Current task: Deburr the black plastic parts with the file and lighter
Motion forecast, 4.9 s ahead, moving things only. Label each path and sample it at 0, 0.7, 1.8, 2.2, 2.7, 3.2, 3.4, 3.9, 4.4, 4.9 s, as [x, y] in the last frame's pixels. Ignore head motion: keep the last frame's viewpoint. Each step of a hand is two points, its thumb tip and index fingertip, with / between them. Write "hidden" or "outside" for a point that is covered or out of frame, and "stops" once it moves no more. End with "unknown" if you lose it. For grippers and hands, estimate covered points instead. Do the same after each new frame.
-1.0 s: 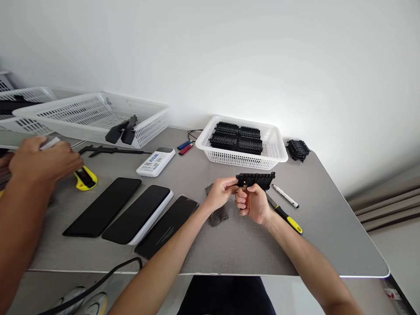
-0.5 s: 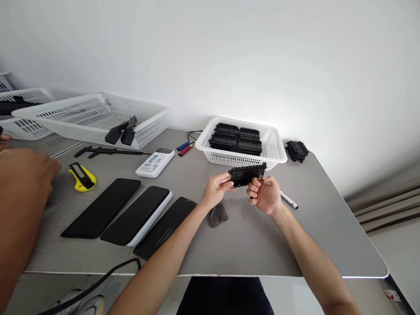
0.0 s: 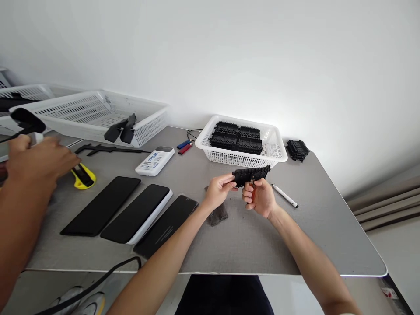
black rectangular plastic part: [251, 175] [244, 168] [244, 175] [248, 176] [252, 177] [252, 178] [250, 176] [229, 166] [234, 179] [242, 171]
orange lighter: [253, 194] [254, 184] [270, 179] [249, 192] [251, 191] [252, 192] [248, 193] [253, 187] [260, 184] [267, 178]
left hand: [238, 183]/[241, 177] [234, 177]/[233, 169] [235, 178]/[237, 170] [237, 182]/[240, 173] [239, 185]/[242, 177] [238, 185]/[243, 177] [237, 183]/[241, 175] [224, 171]/[223, 164] [224, 171]/[229, 169] [233, 176]/[233, 172]
right hand: [253, 184]/[253, 189] [243, 181]/[253, 189] [265, 177]/[265, 176] [247, 186]/[248, 193] [251, 186]/[251, 190] [250, 185]/[250, 190] [247, 183]/[245, 192] [253, 172]/[242, 187] [250, 177]/[254, 183] [260, 172]/[261, 171]

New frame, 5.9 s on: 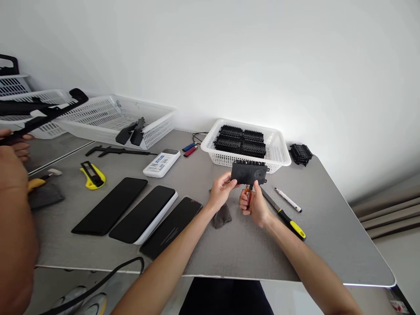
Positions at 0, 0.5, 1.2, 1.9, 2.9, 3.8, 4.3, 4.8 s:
black rectangular plastic part: [249, 172] [255, 177] [258, 181] [245, 173] [243, 178] [230, 169] [245, 178] [246, 175]
orange lighter: [249, 198] [247, 201] [249, 200] [255, 196] [267, 184] [246, 194] stops
left hand: [239, 179]/[240, 177] [243, 184]/[243, 182] [244, 185]/[246, 184] [235, 177]/[235, 175] [237, 177]/[232, 184] [222, 174]/[217, 173] [233, 186]/[239, 192] [230, 179]/[225, 169]
right hand: [252, 179]/[247, 200] [247, 191]/[246, 201] [249, 189]/[248, 198] [255, 188]/[254, 194] [254, 180]/[260, 183] [253, 199]/[245, 189] [261, 179]/[246, 179] [251, 186]/[255, 184]

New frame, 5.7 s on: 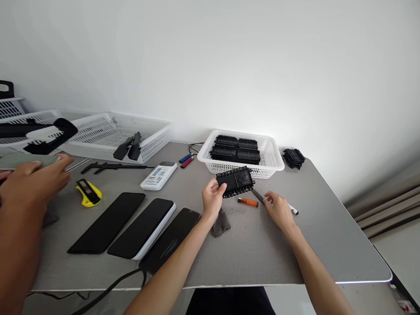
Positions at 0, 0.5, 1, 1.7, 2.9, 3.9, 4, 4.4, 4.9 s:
black rectangular plastic part: [235, 182] [234, 182] [236, 183] [235, 183] [243, 190] [244, 191] [243, 190] stops
metal file with yellow-black handle: [272, 209] [272, 209] [275, 213] [286, 195] [260, 200] [263, 198] [269, 194] [263, 198] [264, 197]
left hand: [228, 183]/[224, 180] [228, 182]/[224, 179] [229, 183]/[225, 179] [228, 182]/[225, 180] [234, 187]/[230, 186] [235, 188]/[233, 187] [234, 187]/[231, 184] [234, 187]/[231, 183] [232, 187]/[229, 181]
right hand: [266, 200]/[265, 197] [265, 204]/[262, 200] [277, 219]/[278, 215] [284, 198]/[286, 202] [258, 197]/[266, 206] [259, 195]/[268, 207] [264, 193]/[274, 206] [258, 195]/[268, 207] [261, 194]/[270, 207]

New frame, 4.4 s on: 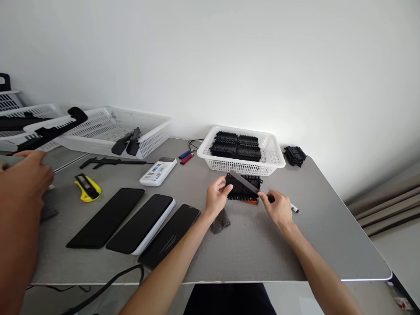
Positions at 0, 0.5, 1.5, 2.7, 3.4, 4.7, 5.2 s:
black rectangular plastic part: [243, 187] [241, 186] [239, 186] [242, 189] [246, 191] [252, 196] [248, 189]
metal file with yellow-black handle: [264, 195] [264, 194] [269, 190] [262, 195] [261, 197] [273, 189] [274, 192]
left hand: [235, 184]/[232, 180] [232, 184]/[229, 177] [232, 183]/[229, 177] [233, 185]/[230, 178] [236, 187]/[233, 182] [243, 191]/[245, 186] [238, 187]/[235, 180]
right hand: [259, 192]/[268, 204] [261, 192]/[271, 204] [265, 188]/[274, 203] [259, 192]/[268, 205] [256, 193]/[263, 205] [260, 191]/[269, 193] [264, 189]/[266, 199]

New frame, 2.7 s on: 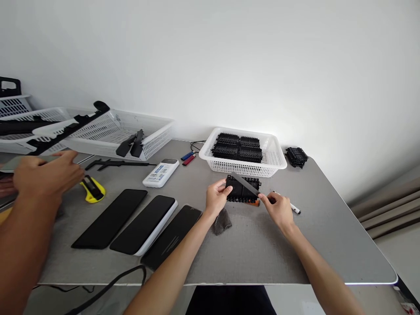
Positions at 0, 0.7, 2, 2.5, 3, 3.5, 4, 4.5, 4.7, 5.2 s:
black rectangular plastic part: [243, 190] [247, 192] [254, 197] [249, 191] [243, 196] [250, 194] [252, 199] [240, 193] stops
metal file with yellow-black handle: [263, 196] [262, 199] [274, 190] [275, 193] [269, 196] [277, 194] [280, 193] [268, 192] [257, 201] [256, 203]
left hand: [234, 186]/[232, 179] [237, 188]/[234, 183] [244, 193]/[247, 187] [239, 188]/[236, 181] [241, 185]/[234, 185] [239, 184]/[240, 182] [246, 195]/[244, 184] [239, 189]/[234, 180] [238, 188]/[234, 181] [239, 189]/[234, 184]
right hand: [260, 193]/[269, 207] [258, 195]/[265, 207] [261, 193]/[270, 195] [265, 191]/[268, 201] [257, 195]/[263, 206] [266, 189]/[270, 200] [267, 188]/[272, 196] [269, 190]/[265, 203] [257, 199]/[260, 213] [256, 199]/[259, 215]

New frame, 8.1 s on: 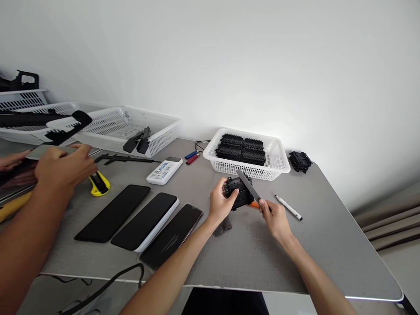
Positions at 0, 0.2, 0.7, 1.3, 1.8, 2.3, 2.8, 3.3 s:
black rectangular plastic part: [239, 192] [240, 193] [239, 193] [250, 199] [247, 194] [247, 194] [247, 193] [244, 192]
metal file with yellow-black handle: [261, 202] [257, 205] [267, 199] [275, 196] [266, 201] [270, 197] [269, 198] [274, 196]
left hand: [238, 189]/[232, 186] [238, 190]/[233, 187] [236, 188]/[226, 177] [244, 193]/[241, 184] [241, 191]/[234, 186] [241, 192]/[235, 185] [240, 191]/[233, 184] [239, 190]/[231, 183]
right hand: [260, 201]/[261, 217] [258, 203]/[260, 218] [256, 202]/[260, 206] [265, 197]/[268, 204] [264, 200]/[271, 210] [267, 197]/[278, 209] [266, 198]/[277, 210] [271, 195]/[283, 208]

